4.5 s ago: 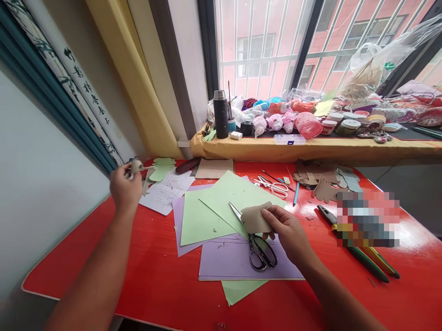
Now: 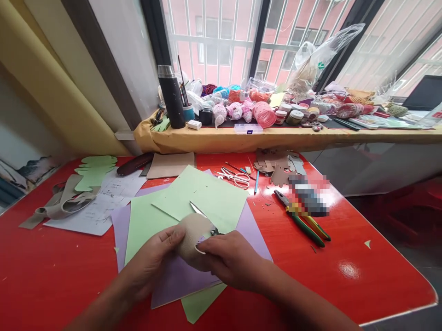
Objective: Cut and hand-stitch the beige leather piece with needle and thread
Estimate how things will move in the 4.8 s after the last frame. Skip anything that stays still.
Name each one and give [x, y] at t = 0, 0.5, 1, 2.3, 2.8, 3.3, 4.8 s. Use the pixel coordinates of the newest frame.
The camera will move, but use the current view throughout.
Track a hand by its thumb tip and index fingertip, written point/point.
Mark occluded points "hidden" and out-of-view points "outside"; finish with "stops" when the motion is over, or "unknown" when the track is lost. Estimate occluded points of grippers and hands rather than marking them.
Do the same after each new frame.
beige scalloped leather piece: [195, 239] [169, 233] [164, 231] [166, 235] [175, 230] [188, 238] [231, 222]
large black-handled scissors: [209, 223] [213, 232] [211, 235] [282, 234] [286, 222] stops
left hand: [187, 226]/[200, 232] [167, 210]/[175, 207] [163, 208]/[169, 202] [164, 209]/[171, 207] [170, 212]/[175, 203] [188, 227]/[193, 218] unknown
right hand: [200, 258]/[201, 267] [206, 246]/[215, 229] [211, 240]/[217, 231] [281, 236]/[284, 237] [252, 237]/[248, 230] [195, 252]/[210, 258] [234, 213]/[248, 226]

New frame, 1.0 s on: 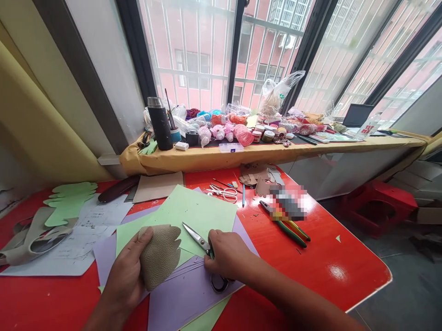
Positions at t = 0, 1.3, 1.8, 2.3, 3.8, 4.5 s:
beige scalloped leather piece: [160, 255] [162, 259] [172, 252] [186, 257] [226, 235] [218, 243]
large black-handled scissors: [209, 250] [270, 238] [268, 223] stops
left hand: [158, 231]/[163, 224] [159, 232]/[165, 229] [167, 233]/[169, 224] [186, 246]/[189, 237] unknown
right hand: [207, 257]/[212, 248] [271, 242]/[273, 242] [245, 246]/[241, 240] [194, 269]/[209, 273] [227, 226]/[241, 235] [220, 237]/[236, 244]

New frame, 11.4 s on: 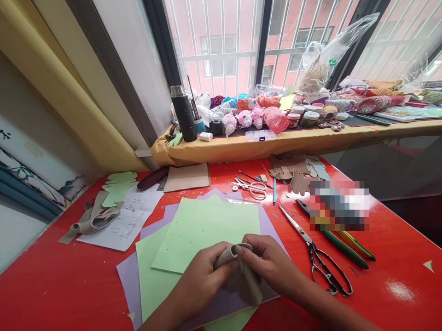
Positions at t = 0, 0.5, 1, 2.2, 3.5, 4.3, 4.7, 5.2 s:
beige scalloped leather piece: [242, 271] [232, 238] [233, 258] [217, 265] [226, 251] [236, 276] [230, 279] [225, 264]
left hand: [241, 262]/[244, 262] [217, 228]/[225, 226] [232, 255]/[240, 249] [217, 237]/[218, 248] [224, 224]/[219, 223] [238, 260]/[239, 241] [224, 256]/[218, 257] [217, 241]/[211, 249]
right hand: [233, 248]/[248, 262] [243, 229]/[236, 230] [245, 226]/[244, 233] [235, 244]/[239, 255] [232, 259]/[247, 265] [237, 245]/[241, 255] [234, 246]/[245, 257] [233, 245]/[243, 255]

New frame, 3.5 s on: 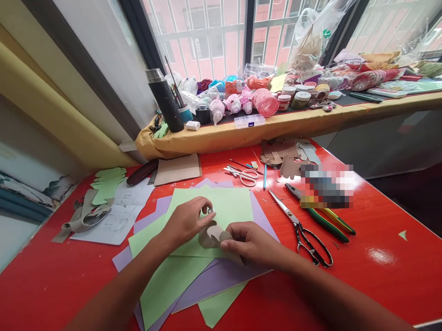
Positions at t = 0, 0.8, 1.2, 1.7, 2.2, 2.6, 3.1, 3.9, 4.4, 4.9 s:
beige scalloped leather piece: [215, 238] [225, 260] [218, 263] [216, 250] stops
left hand: [214, 213]/[210, 212] [225, 246]/[228, 228] [212, 243]/[208, 244] [207, 229]/[203, 237] [212, 225]/[212, 224] [212, 222]/[210, 227] [211, 221]/[211, 226] [212, 223]/[211, 228] [212, 221]/[211, 228] [208, 225]/[214, 226]
right hand: [220, 246]/[235, 250] [223, 233]/[230, 241] [222, 234]/[234, 243] [223, 232]/[233, 241] [226, 230]/[234, 239] [225, 229]/[232, 240] [224, 222]/[225, 221] [220, 226]/[221, 226] stops

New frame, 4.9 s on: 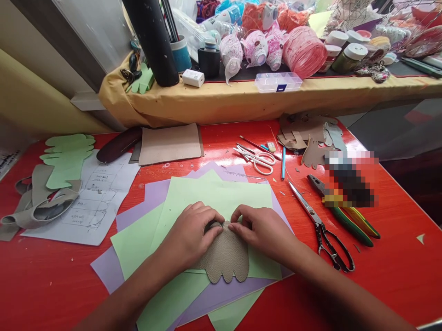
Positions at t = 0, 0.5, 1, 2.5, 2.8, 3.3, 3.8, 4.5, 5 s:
left hand: [218, 225]/[224, 226] [221, 227]/[225, 224] [225, 230]/[228, 224] [224, 231]/[229, 226] [224, 230]/[228, 225] [228, 224]/[226, 225] [222, 223]/[224, 228] stops

